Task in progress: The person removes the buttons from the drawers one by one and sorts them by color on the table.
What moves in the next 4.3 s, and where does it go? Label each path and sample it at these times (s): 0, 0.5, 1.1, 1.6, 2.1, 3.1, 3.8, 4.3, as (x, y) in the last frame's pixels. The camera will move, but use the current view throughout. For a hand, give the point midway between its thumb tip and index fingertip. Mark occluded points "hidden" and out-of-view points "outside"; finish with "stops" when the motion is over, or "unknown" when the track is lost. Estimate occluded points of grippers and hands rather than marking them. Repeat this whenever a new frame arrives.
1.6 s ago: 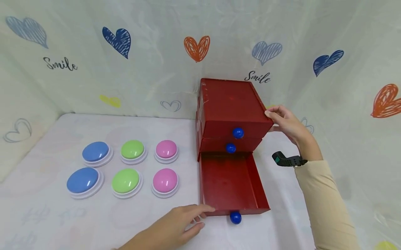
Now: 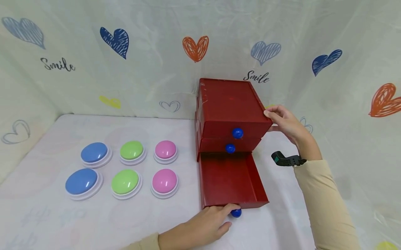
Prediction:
red drawer with blue knob: (232, 181) (230, 175) (229, 171) (229, 170) (229, 169) (226, 162) (224, 158) (224, 156)
left hand: (236, 222) (233, 209) (230, 200) (231, 197) (231, 196) (228, 177) (225, 168) (225, 165)

